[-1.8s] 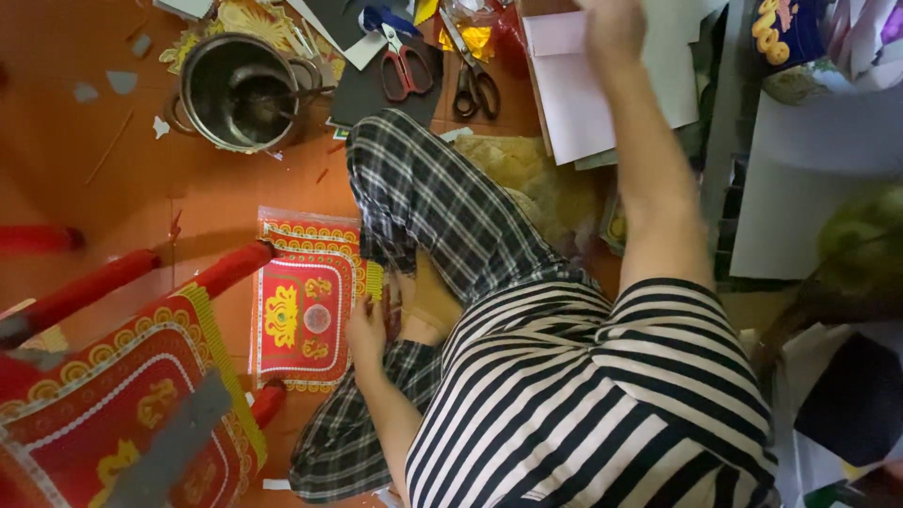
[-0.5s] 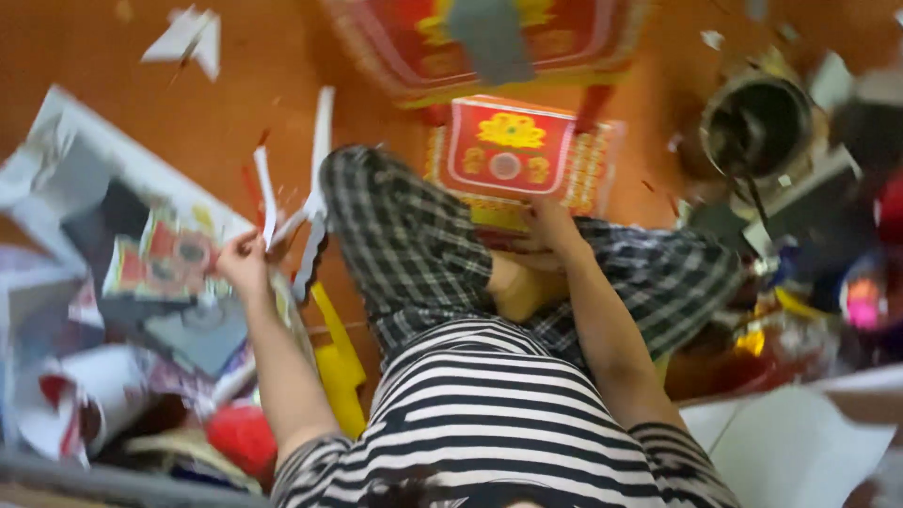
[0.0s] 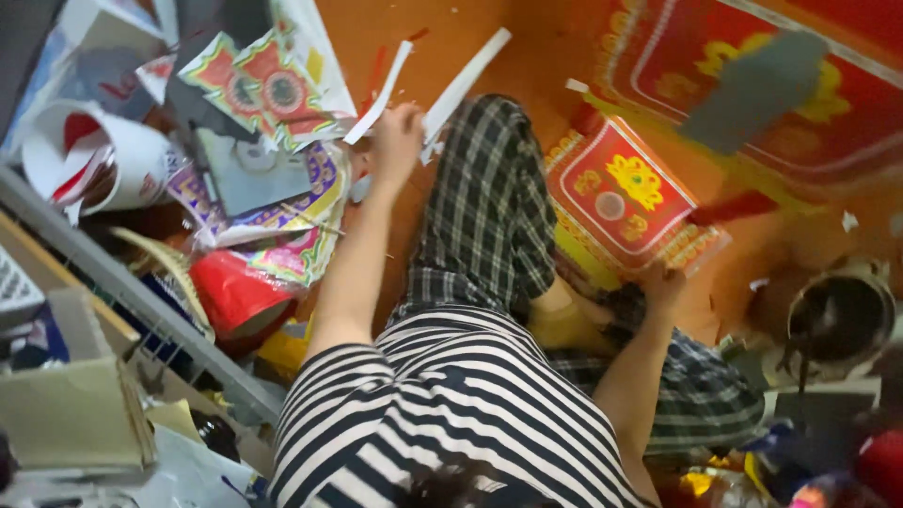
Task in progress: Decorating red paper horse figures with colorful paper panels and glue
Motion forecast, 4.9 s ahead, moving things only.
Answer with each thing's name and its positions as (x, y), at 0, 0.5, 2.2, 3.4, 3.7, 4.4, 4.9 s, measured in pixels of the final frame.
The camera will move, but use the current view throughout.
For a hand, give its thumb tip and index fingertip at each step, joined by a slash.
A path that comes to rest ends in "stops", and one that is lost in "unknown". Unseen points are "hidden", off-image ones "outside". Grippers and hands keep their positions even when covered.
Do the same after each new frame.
colorful cut-out paper panel with white back: (278, 92) (269, 90) (814, 353) (736, 248) (736, 245) (754, 249) (742, 233)
colorful cut-out paper panel with white back: (226, 79) (226, 79) (815, 316) (737, 338) (750, 333) stops
thin dark glue applicator sticks: (806, 364) (806, 364) (806, 364) (806, 364) (862, 388) (847, 390) (688, 305)
left hand: (422, 115)/(423, 113) (339, 89)/(327, 78) (725, 281)/(726, 280) (679, 228)/(688, 211) (678, 224)/(688, 205) (700, 220)/(706, 208) (692, 218)/(690, 205)
right hand: (658, 257)/(655, 271) (638, 288)/(651, 290) (783, 334)/(782, 308) (816, 335)/(805, 354) (865, 409)/outside (887, 434)/(867, 435) (711, 354)/(711, 341)

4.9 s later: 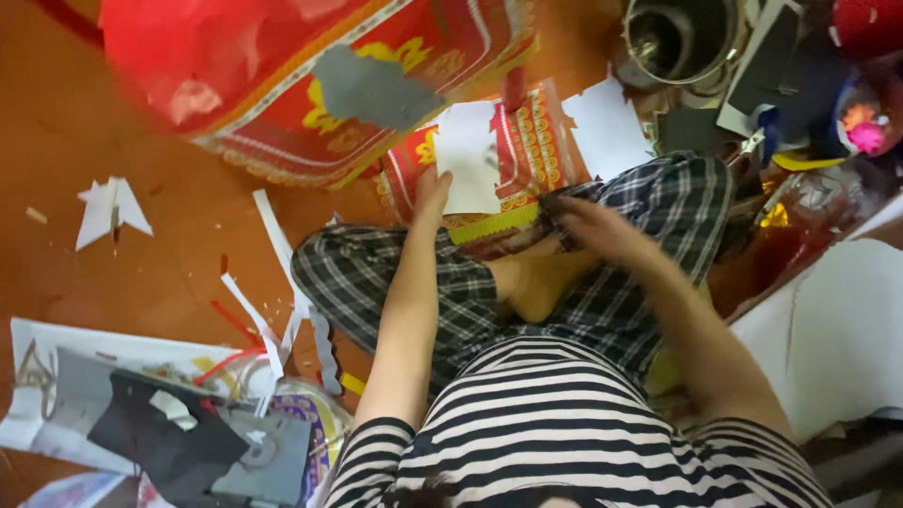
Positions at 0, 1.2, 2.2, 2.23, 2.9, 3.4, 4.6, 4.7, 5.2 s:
colorful cut-out paper panel with white back: (467, 157) (454, 150) (457, 149) (456, 149) (450, 143) (450, 151) (458, 150) (458, 150) (477, 171)
thin dark glue applicator sticks: (536, 198) (462, 152) (458, 216) (458, 215) (482, 218) (486, 176) (562, 180) (615, 179) (642, 142)
left hand: (456, 170)/(447, 164) (441, 162)/(430, 168) (426, 155)/(421, 167) (426, 157)/(422, 168) (419, 153)/(432, 162) (437, 150)/(454, 149) (435, 152)/(438, 163) (439, 154)/(434, 164) (445, 168)/(455, 170)
right hand: (570, 220)/(560, 211) (510, 202)/(495, 164) (508, 272)/(495, 239) (504, 272)/(494, 242) (519, 266)/(520, 254) (511, 228)/(503, 192) (565, 237)/(563, 193) (606, 199)/(614, 168) (540, 138)/(529, 113)

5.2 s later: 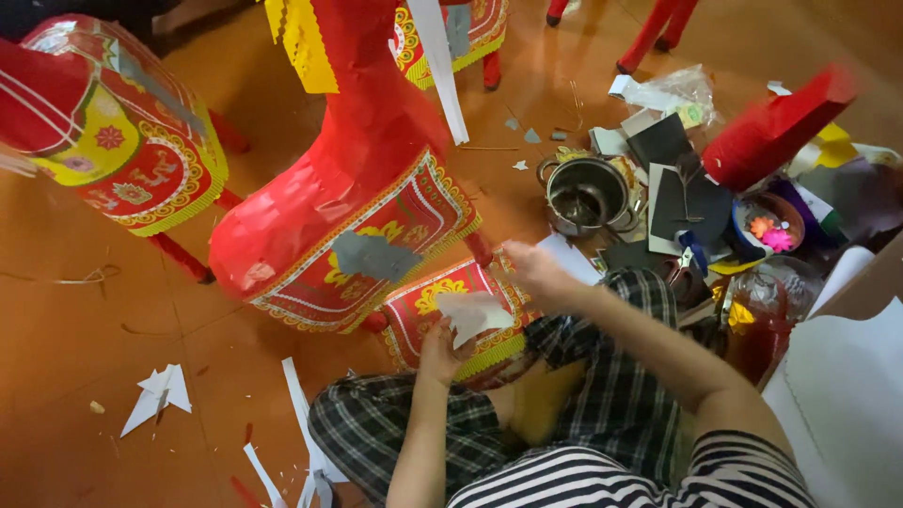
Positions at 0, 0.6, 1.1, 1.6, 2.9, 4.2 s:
colorful cut-out paper panel with white back: (473, 315) (431, 323) (408, 328) (386, 321) (267, 202) (270, 217)
thin dark glue applicator sticks: (588, 271) (595, 225) stops
left hand: (446, 316)/(455, 317) (420, 349)/(417, 326) (392, 345)/(382, 337) (373, 351)/(362, 346) (276, 228)/(234, 205) (318, 269)/(238, 222)
right hand: (513, 278)/(500, 262) (445, 319)/(440, 316) (427, 287)/(421, 287) (404, 289)/(392, 288) (294, 165)/(291, 155) (311, 247)/(267, 193)

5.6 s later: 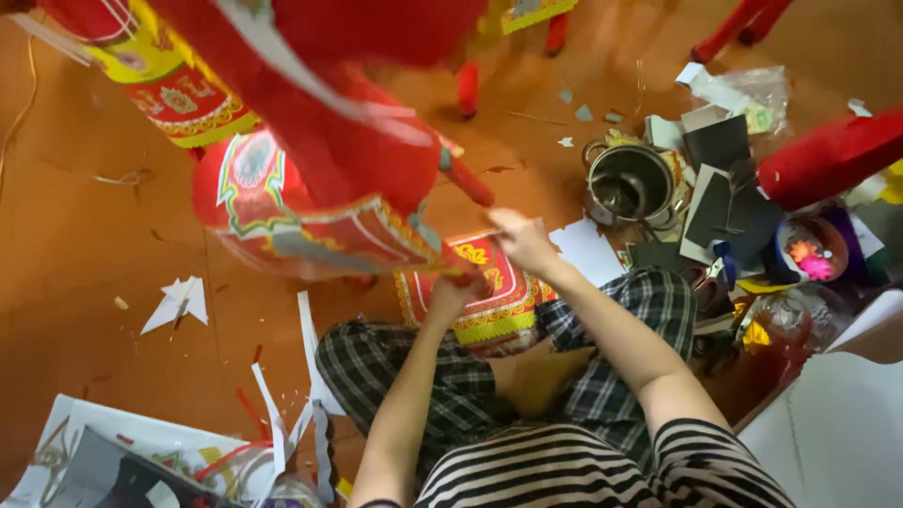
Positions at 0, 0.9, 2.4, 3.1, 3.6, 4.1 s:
colorful cut-out paper panel with white back: (254, 165) (289, 43) hidden hidden hidden hidden
red paper horse figure: (325, 176) (367, 108) (381, 75) (339, 24) (339, 12) (336, 10)
left hand: (491, 280)/(480, 275) (445, 269)/(426, 253) (407, 238)/(399, 224) (329, 80)/(227, 6) (329, 59)/outside (319, 55)/outside
right hand: (486, 239)/(480, 215) (472, 197)/(474, 182) (487, 244)/(496, 247) (368, 96)/(342, 72) (372, 62)/(335, 44) (372, 51)/(320, 62)

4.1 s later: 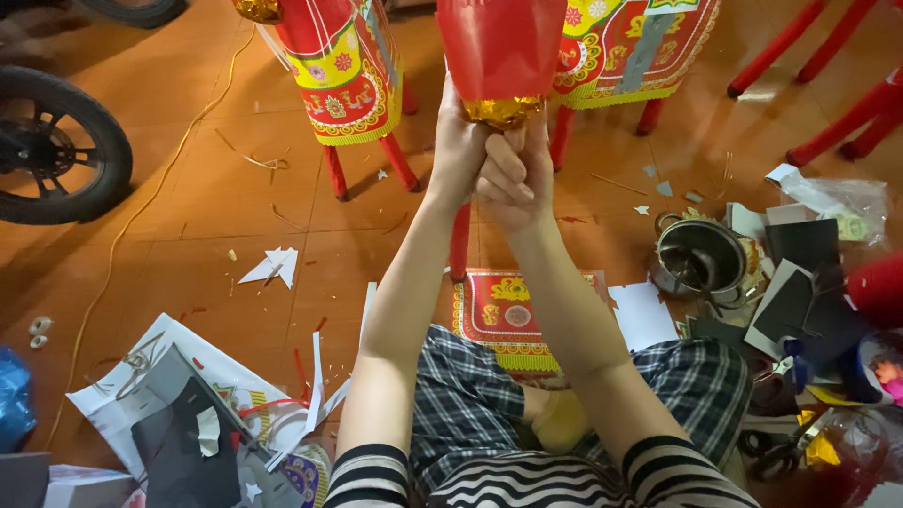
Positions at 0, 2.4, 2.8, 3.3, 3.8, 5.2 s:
red paper horse figure: (498, 85) (503, 85) (490, 97) (490, 98) (490, 101) (497, 118)
left hand: (496, 111)/(478, 47) (497, 124)/(495, 90) (489, 106)/(490, 77) (489, 106)/(497, 97) (495, 157)/(489, 130) (496, 181)/(487, 141)
right hand: (543, 115)/(509, 114) (533, 118)/(552, 67) (526, 127)/(534, 80) (528, 125)/(537, 79) (522, 131)/(530, 92) (529, 158)/(527, 131)

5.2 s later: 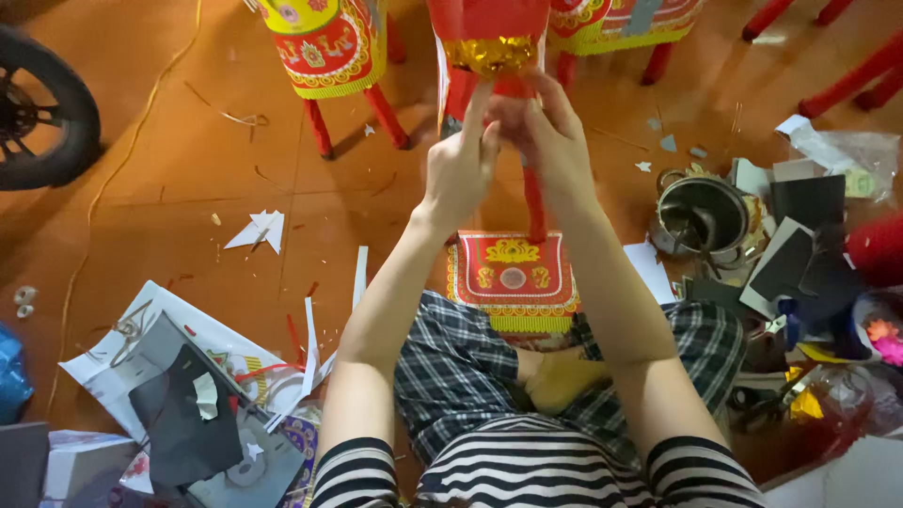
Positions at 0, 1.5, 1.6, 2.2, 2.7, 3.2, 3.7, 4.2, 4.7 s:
thin dark glue applicator sticks: (687, 234) (687, 234) (687, 234) (687, 234) (687, 234) (687, 234) (752, 193) (749, 195) (739, 240)
red paper horse figure: (490, 59) (460, 86) stops
large white paper panel with serrated edge: hidden outside outside outside (570, 289) (527, 297) (539, 294) (533, 297) (533, 303)
left hand: (490, 133)/(480, 87) (488, 312)/(486, 301) (488, 313)/(487, 301) (495, 315)/(496, 307) (481, 268)/(484, 260) (480, 259)/(482, 270) (488, 288)/(482, 272) (483, 295)/(483, 277) (488, 300)/(479, 267)
right hand: (528, 105)/(525, 74) (877, 499)/(889, 503) (879, 504)/(885, 503) outside (488, 318)/(483, 312) (586, 286)/(577, 274) (720, 269)/(730, 269) (710, 272)/(719, 268) (719, 306)/(717, 300)

